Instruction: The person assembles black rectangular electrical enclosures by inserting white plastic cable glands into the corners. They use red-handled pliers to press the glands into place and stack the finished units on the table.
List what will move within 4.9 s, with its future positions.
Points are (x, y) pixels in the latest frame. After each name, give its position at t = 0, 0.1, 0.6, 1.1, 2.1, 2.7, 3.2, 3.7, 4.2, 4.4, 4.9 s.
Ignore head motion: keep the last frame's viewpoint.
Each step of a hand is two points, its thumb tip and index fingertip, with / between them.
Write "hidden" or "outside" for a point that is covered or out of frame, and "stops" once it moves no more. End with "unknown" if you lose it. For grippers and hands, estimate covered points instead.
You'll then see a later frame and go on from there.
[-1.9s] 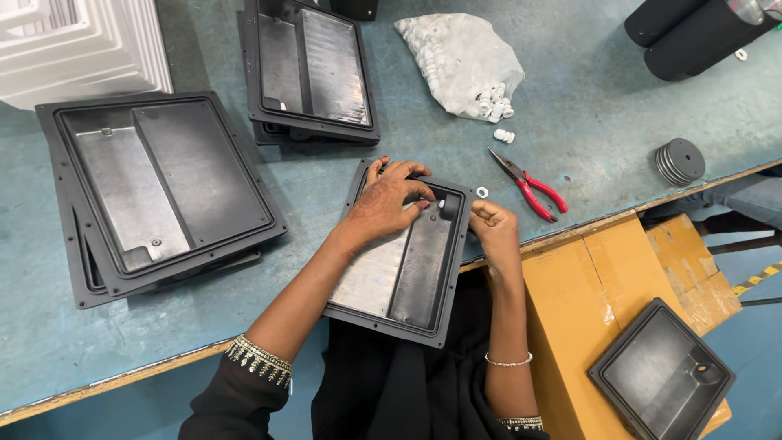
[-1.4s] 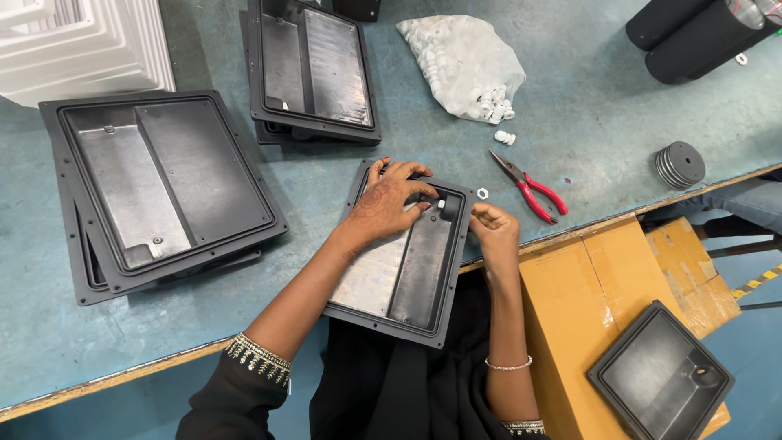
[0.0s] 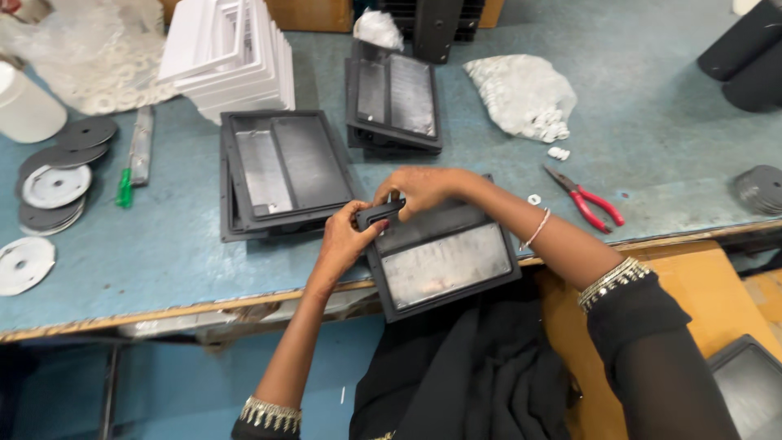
black rectangular enclosure: (440, 248) (440, 248) (439, 247) (432, 243) (441, 214) (438, 212) stops
white plastic lock nut: (534, 199) (534, 199) (534, 199) (534, 199) (534, 199) (534, 199) (515, 193) (409, 252) stops
white plastic cable gland: hidden hidden (380, 237) (377, 247) (408, 259) (408, 261) (407, 261) (406, 261) (406, 262) (406, 262) hidden
left hand: (386, 223)/(372, 209) (384, 223)/(369, 212) (384, 223)/(364, 212) (378, 226)/(361, 232) (378, 263)/(384, 257) stops
right hand: (405, 216)/(379, 203) (402, 219)/(377, 208) (501, 244)/(510, 245) (460, 289)/(454, 285) (494, 224)/(495, 216) (523, 209)/(528, 198) (511, 197)/(518, 189) (408, 261)/(406, 247) (409, 267)/(408, 255) (407, 265)/(410, 254) (405, 259)/(411, 253)

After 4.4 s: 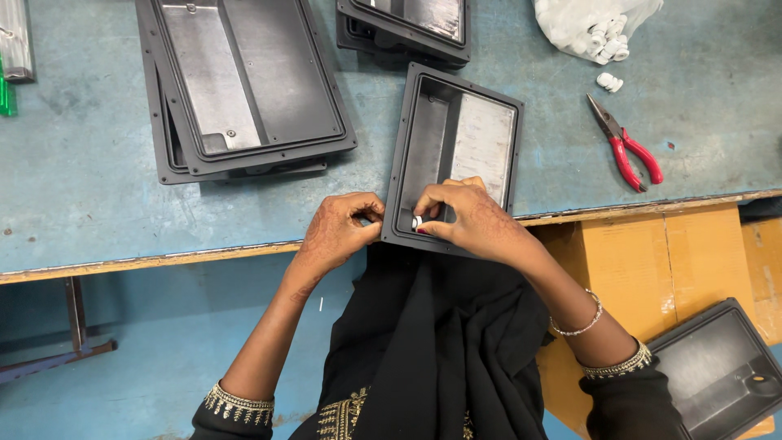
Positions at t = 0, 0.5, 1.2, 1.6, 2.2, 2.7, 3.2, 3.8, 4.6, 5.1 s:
right hand: (418, 234)/(421, 218) (416, 227)/(423, 218) (420, 233)/(422, 220) (422, 229)/(418, 219) (418, 232)/(419, 219) (422, 229)/(421, 221) (398, 265)/(416, 211) (407, 261)/(416, 204) (401, 277)/(419, 221) (400, 282)/(419, 224)

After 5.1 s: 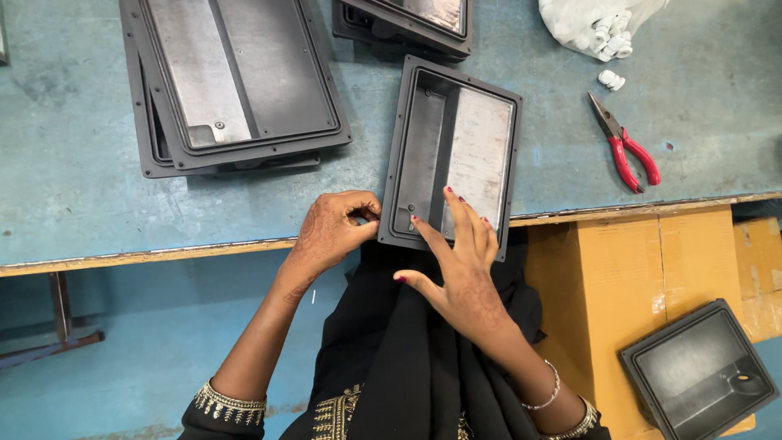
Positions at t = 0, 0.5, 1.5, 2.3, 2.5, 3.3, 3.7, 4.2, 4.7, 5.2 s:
red-handled pliers: (622, 141) (622, 141) (622, 141) (622, 141) (622, 141) (622, 141) (622, 141) (622, 141) (624, 139) (637, 166)
left hand: (374, 223)/(377, 220) (375, 223)/(378, 220) (377, 224)/(379, 220) (372, 223)/(376, 220) (370, 223)/(374, 220) (372, 221)/(375, 219) (375, 222)/(375, 220) (373, 217)/(375, 210) (376, 219)/(383, 205) (380, 216)/(379, 195)
right hand: (396, 279)/(416, 220) (398, 283)/(416, 224) (402, 276)/(420, 222) (395, 278)/(417, 222) (389, 269)/(412, 210) (401, 276)/(419, 217) (391, 285)/(416, 221) (517, 191)/(552, 156) (617, 166)/(660, 149) (632, 182)/(654, 188)

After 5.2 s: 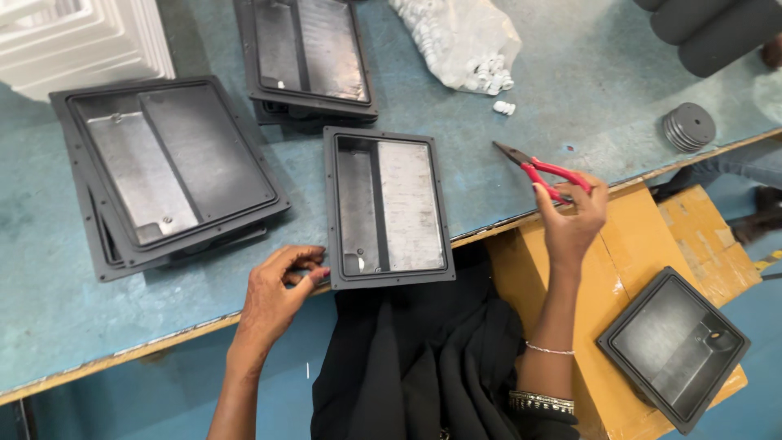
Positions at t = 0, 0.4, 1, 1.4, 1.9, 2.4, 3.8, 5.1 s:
red-handled pliers: (539, 172) (553, 182) (399, 238) (383, 237) (378, 241) (378, 246) (378, 233) (376, 242)
left hand: (325, 271)/(321, 252) (293, 252)/(290, 238) (409, 231)/(416, 211) (392, 218)/(402, 209) (392, 219)/(401, 217) (393, 225)/(399, 222) (386, 217)/(391, 212) (384, 224)/(387, 214)
right hand: (538, 186)/(556, 187) (558, 209)/(575, 207) (402, 274)/(417, 252) (395, 275)/(407, 255) (391, 274)/(406, 258) (395, 281)/(404, 265) (384, 264)/(389, 167) (378, 280)/(404, 162)

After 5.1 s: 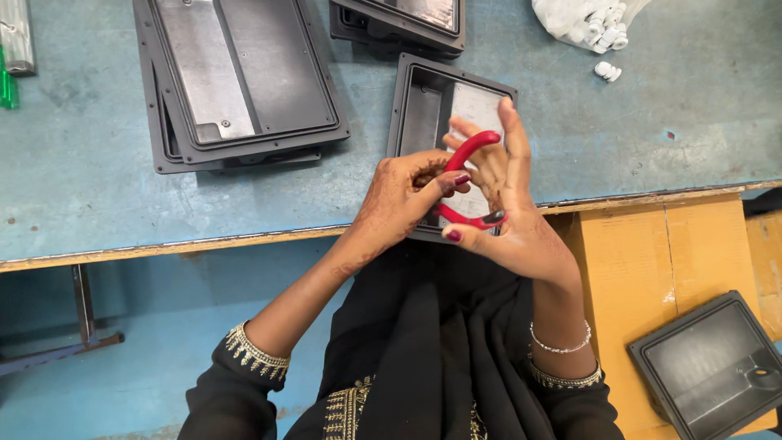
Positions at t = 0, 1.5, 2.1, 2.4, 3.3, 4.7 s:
red-handled pliers: (452, 191) (453, 188) (458, 182) (462, 185) (469, 175) (455, 180)
left hand: (461, 174)/(464, 164) (461, 171)/(468, 167) (457, 164)/(469, 164) (468, 169)/(473, 161) (474, 169)/(480, 165) (427, 183)/(425, 163)
right hand: (447, 232)/(510, 105) (502, 208)/(455, 169) (506, 197)/(455, 162) (522, 201)/(469, 171) (524, 197)/(470, 182) (474, 190)/(491, 121)

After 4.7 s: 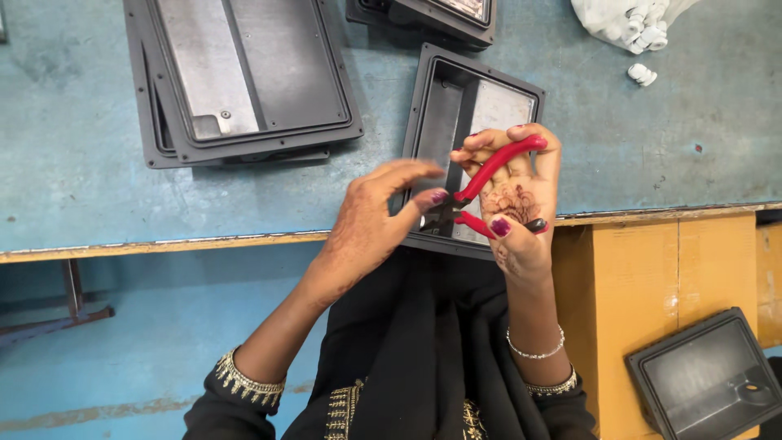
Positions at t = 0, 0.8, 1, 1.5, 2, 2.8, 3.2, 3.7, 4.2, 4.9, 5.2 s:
white plastic lock nut: (423, 221) (412, 227) (414, 225) (411, 228) (412, 236) hidden hidden (419, 232) stops
red-handled pliers: (472, 200) (463, 193) (464, 178) (473, 192) (456, 208) (472, 206) (470, 212) (473, 216) (467, 225) (464, 194) (465, 172)
left hand: (438, 196)/(436, 173) (406, 241)/(399, 216) (405, 240)/(395, 217) (404, 241)/(384, 218) (405, 243)/(390, 228) (473, 195)/(464, 184) (471, 198)/(461, 189) (398, 210)/(382, 178) (404, 240)/(388, 228) (400, 239)/(389, 232) (401, 241)/(388, 237)
right hand: (493, 218)/(516, 137) (502, 172)/(505, 118) (516, 132)/(496, 98) (532, 170)/(526, 120) (471, 220)/(474, 135) (500, 232)/(570, 112) (496, 240)/(560, 120) (491, 223)/(552, 144) (481, 227)/(529, 174) (497, 171)/(522, 111) (498, 132)/(510, 84)

